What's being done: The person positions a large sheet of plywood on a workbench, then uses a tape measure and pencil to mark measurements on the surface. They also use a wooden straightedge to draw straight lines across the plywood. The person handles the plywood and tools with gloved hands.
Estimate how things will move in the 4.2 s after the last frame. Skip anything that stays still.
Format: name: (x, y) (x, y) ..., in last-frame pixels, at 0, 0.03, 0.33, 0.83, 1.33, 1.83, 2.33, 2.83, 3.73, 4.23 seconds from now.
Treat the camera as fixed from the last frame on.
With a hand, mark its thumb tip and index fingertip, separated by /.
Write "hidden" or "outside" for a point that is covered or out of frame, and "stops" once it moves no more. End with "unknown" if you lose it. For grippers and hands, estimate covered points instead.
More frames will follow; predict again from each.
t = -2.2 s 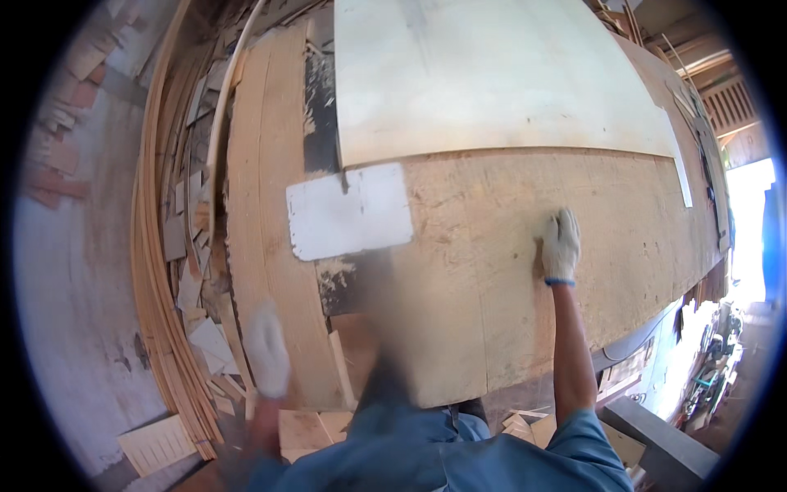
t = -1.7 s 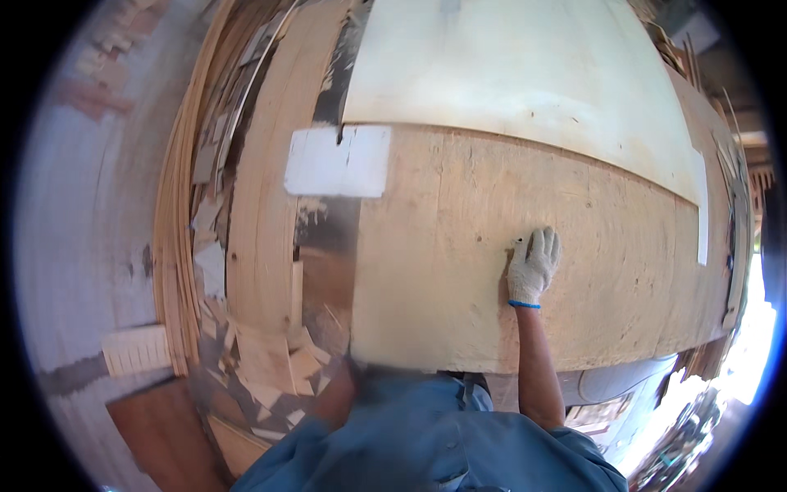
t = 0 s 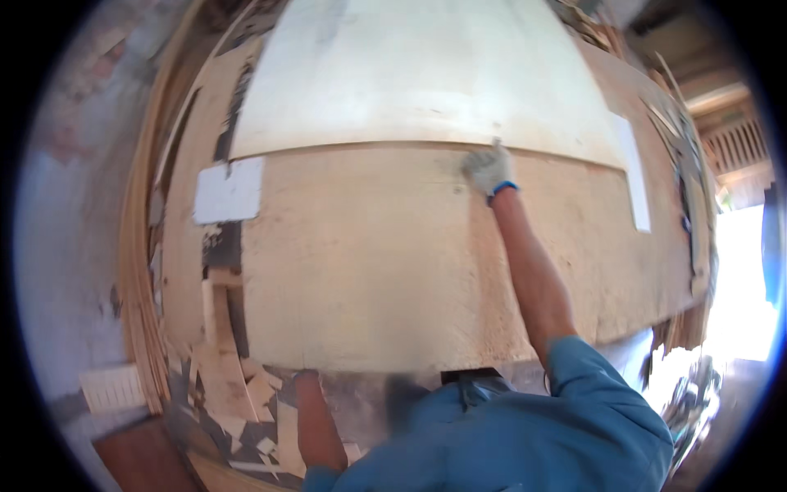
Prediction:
pale plywood sheet with grey streaks: (424, 71) (426, 70) (429, 52) (443, 42) (496, 213) (466, 258) (438, 275) (399, 252) (421, 205) (421, 205)
left hand: (312, 340)/(299, 330) (312, 339)/(300, 330) (316, 328)/(315, 323) (347, 378)/(352, 374) (314, 387)/(336, 369) (353, 430)/(362, 423) (381, 425)/(392, 419) (270, 419)/(275, 421) (210, 399)/(214, 399) (197, 356)/(200, 359)
right hand: (495, 138)/(489, 157) (499, 135)/(493, 156) (514, 126)/(495, 136) (517, 92)/(508, 108) (545, 350)/(534, 361) (500, 417)/(489, 420) (431, 422)/(431, 426) (310, 394)/(322, 406) (174, 303)/(184, 308) (175, 185)/(185, 189)

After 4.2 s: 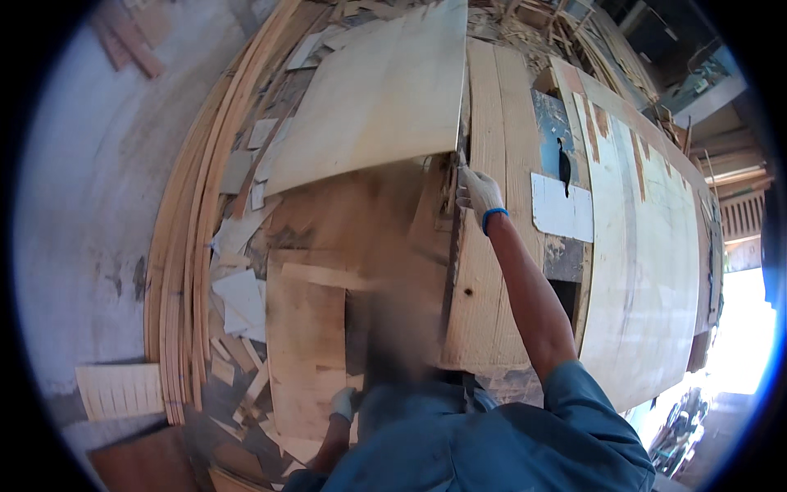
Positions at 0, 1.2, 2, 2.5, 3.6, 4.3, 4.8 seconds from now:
plywood sheet with brown patches: (375, 98) (414, 151) (382, 215) (338, 264) (676, 282) (615, 296) (619, 289)
left hand: (350, 386)/(355, 389) (305, 241)/(316, 233) (221, 359)/(218, 333) outside (652, 438)/(673, 432) (588, 408)/(589, 407) (597, 407)/(593, 407)
right hand: (461, 169)/(458, 177) (490, 213)/(487, 239) (539, 369)/(533, 363) (516, 420)/(495, 436) (514, 448)/(505, 447) (619, 420)/(613, 421) (670, 369)/(670, 369)

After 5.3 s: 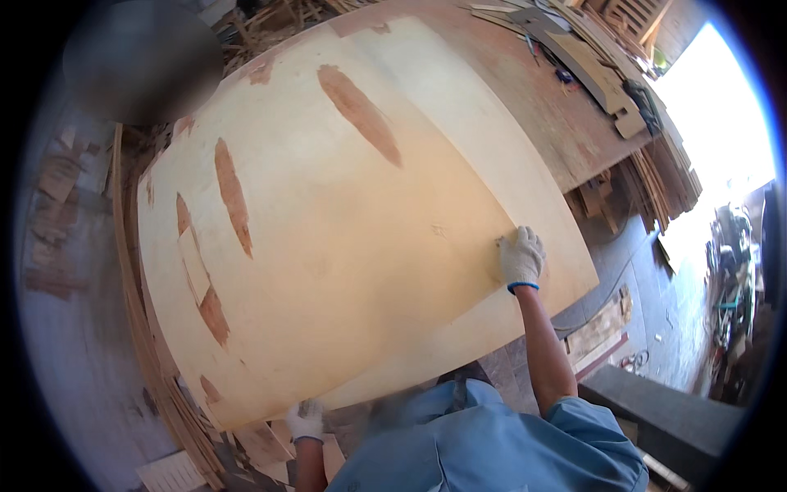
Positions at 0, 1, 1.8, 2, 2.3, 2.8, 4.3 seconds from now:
plywood sheet with brown patches: (320, 221) (304, 293) (376, 329) (391, 367) (380, 364) (370, 351) (394, 390)
left hand: (294, 403)/(300, 400) (275, 397)/(278, 384) (396, 471)/(400, 461) (377, 478)/(387, 477) (343, 479)/(342, 478) (313, 491)/(313, 491) (237, 460)/(240, 455)
right hand: (503, 240)/(519, 229) (507, 268)/(514, 282) (573, 297)/(568, 310) (571, 288)/(568, 300) (574, 274)/(563, 284) (602, 342)/(604, 341) (588, 294)/(588, 299)

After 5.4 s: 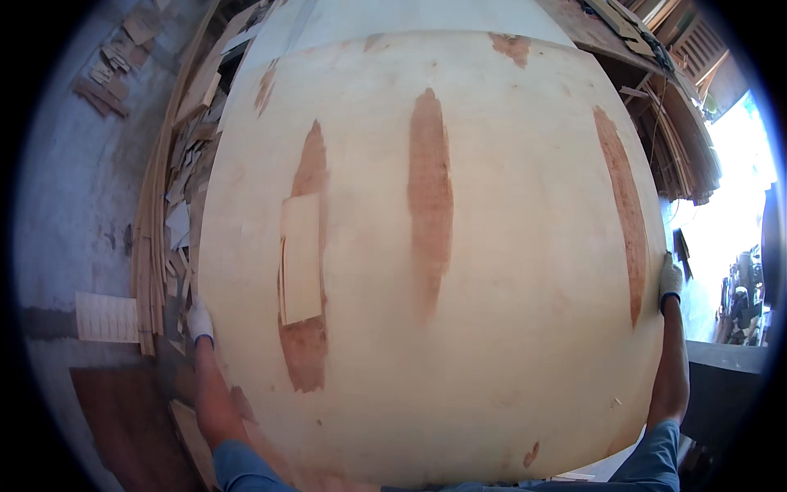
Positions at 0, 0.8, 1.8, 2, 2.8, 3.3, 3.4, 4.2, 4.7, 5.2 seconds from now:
plywood sheet with brown patches: (430, 258) (372, 331) (293, 374) (313, 360) (387, 262) (401, 247) (416, 226) (414, 203) (432, 203) (451, 274)
left hand: (195, 295)/(197, 305) (176, 355)/(182, 359) (236, 490)/(230, 489) outside (130, 335)/(142, 333) (179, 298)/(178, 308) (199, 273)/(198, 284) (300, 56)/(312, 57) (331, 76)/(332, 76) (257, 161)/(257, 159)
right hand: (669, 252)/(663, 268) (651, 302)/(644, 314) (369, 212)/(388, 214) (419, 213)/(436, 215) (665, 265)/(653, 280) (644, 201)/(637, 221) (661, 201)/(655, 217) (619, 160)/(617, 164) (606, 165)/(621, 186) (638, 184)/(635, 194)

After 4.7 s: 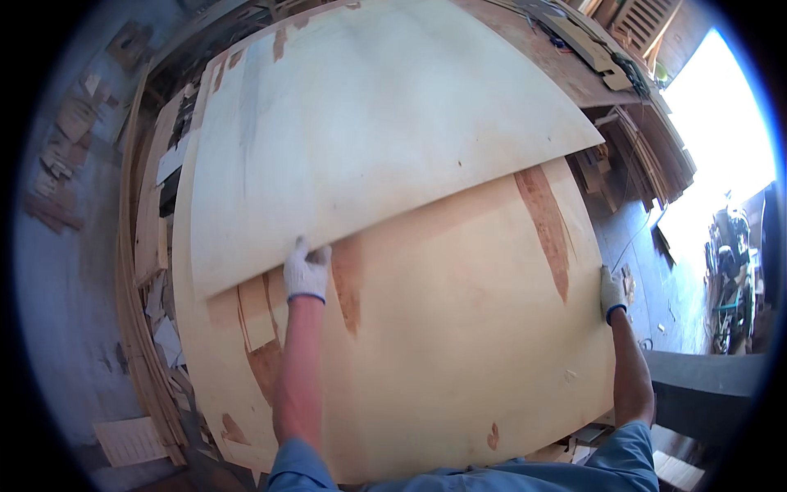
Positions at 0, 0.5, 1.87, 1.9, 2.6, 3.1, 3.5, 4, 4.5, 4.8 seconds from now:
pale plywood sheet with grey streaks: (369, 123) (391, 173) (390, 241) (393, 239) (364, 187) (323, 142) (320, 130) (330, 133) (355, 112) (374, 110)
plywood sheet with brown patches: (437, 332) (468, 390) (557, 436) (560, 436) (537, 355) (467, 281) (415, 236) (426, 231) (491, 216) (524, 208)
left hand: (300, 238)/(300, 232) (262, 366)/(260, 359) (297, 466)/(303, 463) (300, 465)/(306, 462) (327, 439)/(336, 424) (289, 357)/(294, 345) (280, 287)/(282, 286) (294, 256)/(301, 253) (323, 295)/(332, 290) (302, 281)/(312, 265)
right hand: (602, 267)/(614, 275) (630, 271)/(625, 272) (643, 307)/(631, 332) (648, 306)/(636, 331) (605, 203)/(604, 216) (567, 128)/(564, 147) (542, 99)/(547, 114) (545, 107)/(543, 122) (567, 151)/(565, 167) (566, 155)/(558, 169)

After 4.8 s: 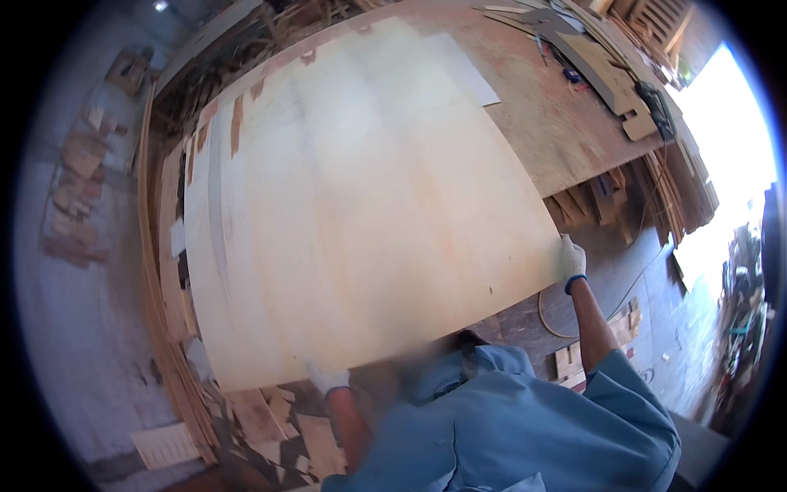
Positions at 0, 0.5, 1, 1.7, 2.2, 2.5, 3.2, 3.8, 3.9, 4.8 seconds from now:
pale plywood sheet with grey streaks: (357, 197) (360, 195) (358, 219) (376, 257) (365, 235) (364, 220) (395, 154) stops
plywood sheet with brown patches: (504, 304) (499, 306) (501, 360) (517, 332) (527, 313) (523, 315) hidden hidden hidden (579, 192)
blue tape measure: (572, 75) (572, 75) (572, 75) (572, 75) (572, 75) (572, 75) (572, 75) (574, 75) (574, 80) (578, 143)
red pencil: (545, 58) (545, 58) (545, 58) (545, 58) (545, 58) (545, 58) (545, 58) (545, 58) (545, 58) (547, 91)
left hand: (307, 358)/(314, 342) (300, 350)/(312, 337) (288, 376)/(292, 367) (465, 410)/(474, 406) (493, 411)/(500, 408) (530, 383)/(530, 392) (585, 104)/(575, 104) (572, 84)/(564, 80) (572, 87)/(566, 84) (571, 147)/(564, 144)
right hand: (564, 233)/(555, 246) (553, 228)/(551, 242) (551, 293)/(544, 300) (533, 373)/(536, 368) (527, 392)/(522, 389) (583, 300)/(581, 300) (588, 107)/(587, 103) (582, 79)/(581, 79) (571, 66)/(570, 66) (559, 101)/(560, 103)

